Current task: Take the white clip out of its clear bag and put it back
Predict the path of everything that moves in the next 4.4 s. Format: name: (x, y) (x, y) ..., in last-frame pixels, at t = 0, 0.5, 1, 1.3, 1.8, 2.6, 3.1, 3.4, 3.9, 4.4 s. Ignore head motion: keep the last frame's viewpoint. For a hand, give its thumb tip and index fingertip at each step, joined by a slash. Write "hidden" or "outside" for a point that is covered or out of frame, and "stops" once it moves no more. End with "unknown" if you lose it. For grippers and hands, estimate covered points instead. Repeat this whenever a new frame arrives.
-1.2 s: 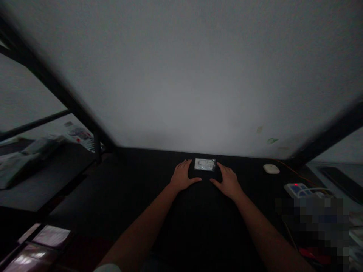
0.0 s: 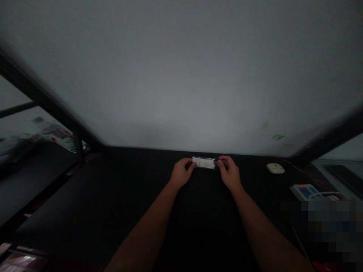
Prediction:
clear plastic bag with white card insert: (204, 162) (203, 169) (202, 168) (203, 169) (201, 164) (204, 166) (196, 159) (197, 162) (199, 167) (201, 169)
white clip: hidden hidden hidden hidden hidden hidden (218, 159) (225, 166) (217, 160) (209, 166)
left hand: (195, 163)/(195, 163) (201, 163)/(197, 164) (200, 162)/(196, 163) (202, 164)/(198, 165) (194, 157)/(192, 161) (199, 163)/(196, 164) (190, 156)/(187, 160) (192, 158)/(188, 158) (191, 162)/(189, 157) (205, 166)/(205, 163)
right hand: (218, 160)/(218, 158) (214, 164)/(212, 163) (211, 166)/(208, 168) (210, 169)/(210, 172) (221, 161)/(221, 165) (212, 164)/(213, 166) (227, 156)/(224, 158) (232, 154)/(230, 157) (220, 160)/(223, 160) (212, 166)/(213, 164)

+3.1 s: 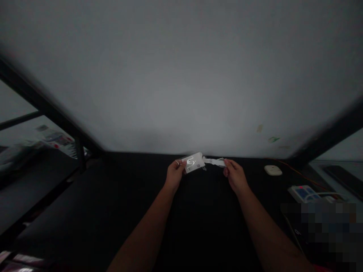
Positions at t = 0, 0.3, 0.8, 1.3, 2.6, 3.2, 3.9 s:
clear plastic bag with white card insert: (194, 162) (195, 166) (197, 170) (200, 172) (200, 172) (200, 172) (198, 169)
white clip: (216, 162) (222, 169) (214, 164) (207, 169) (206, 168) (206, 171) (212, 162)
left hand: (188, 160)/(186, 163) (190, 162)/(186, 161) (190, 165)/(188, 161) (203, 170)/(203, 166) (198, 172)/(200, 167) (197, 166)/(199, 173) (203, 171)/(190, 164)
right hand: (224, 159)/(222, 161) (229, 157)/(227, 160) (218, 164)/(221, 163) (209, 170)/(211, 167) (211, 170)/(209, 167) (210, 168)/(208, 171) (216, 162)/(216, 165)

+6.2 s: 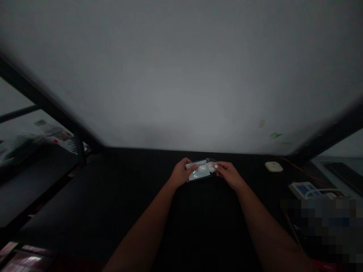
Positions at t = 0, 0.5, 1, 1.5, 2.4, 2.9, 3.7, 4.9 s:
clear plastic bag with white card insert: (200, 170) (203, 169) (206, 164) (204, 166) (204, 164) (202, 165) stops
left hand: (198, 165)/(192, 167) (199, 164)/(194, 166) (205, 174)/(196, 155) (204, 175)/(197, 156) (201, 167)/(201, 166) (200, 166)/(200, 172) (198, 161)/(196, 172) (200, 164)/(200, 172)
right hand: (212, 165)/(211, 168) (213, 163)/(214, 172) (215, 161)/(216, 166) (212, 162)/(214, 172) (221, 156)/(212, 161) (216, 161)/(213, 161) (213, 161)/(209, 157) (211, 165)/(207, 165)

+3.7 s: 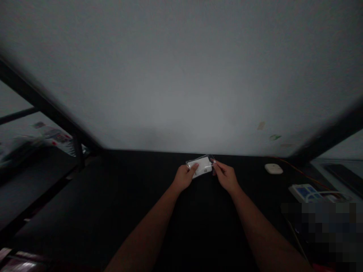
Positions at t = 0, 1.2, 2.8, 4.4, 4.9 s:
left hand: (198, 163)/(196, 174) (200, 167)/(200, 174) (196, 171)/(193, 164) unknown
right hand: (213, 163)/(209, 159) (211, 167)/(207, 167) (209, 168)/(208, 162) (251, 250)/(245, 229) (244, 242)/(240, 220)

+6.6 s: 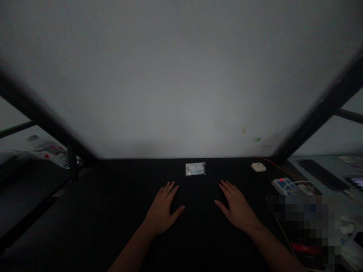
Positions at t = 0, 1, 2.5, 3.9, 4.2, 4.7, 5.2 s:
white clip: (196, 168) (196, 165) hidden (195, 172) (195, 172) (202, 167) (209, 160)
left hand: (182, 206)/(179, 186) (189, 169)/(190, 164) (191, 168)/(189, 168) (189, 168)/(186, 163) (189, 168)/(184, 165) (182, 164)/(177, 162) (183, 168)/(181, 163)
right hand: (216, 199)/(217, 185) (205, 165)/(203, 162) (207, 168)/(205, 167) (199, 171)/(200, 169) (197, 174)/(199, 170) (207, 166)/(207, 166) (214, 159)/(215, 159)

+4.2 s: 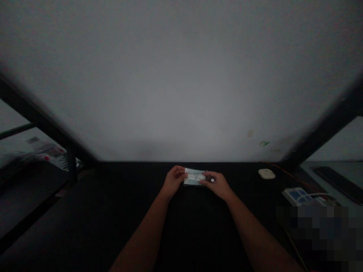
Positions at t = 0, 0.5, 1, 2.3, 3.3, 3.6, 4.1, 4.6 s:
clear plastic bag with white card insert: (196, 177) (191, 171) (195, 179) stops
white clip: (196, 178) (204, 173) (211, 165) (199, 177) (196, 179) (196, 179) (198, 175) (200, 174)
left hand: (189, 174)/(184, 171) (182, 169)/(177, 167) (184, 173)/(181, 168) (193, 180)/(193, 173) (190, 173)/(188, 185) (190, 173)/(187, 186) (193, 179)/(192, 174) (193, 184)/(191, 170)
right hand: (199, 181)/(200, 176) (209, 172)/(209, 172) (217, 165)/(218, 165) (205, 177)/(204, 174) (202, 177)/(207, 186) (202, 177)/(208, 186) (206, 176)/(203, 172) (207, 173)/(205, 169)

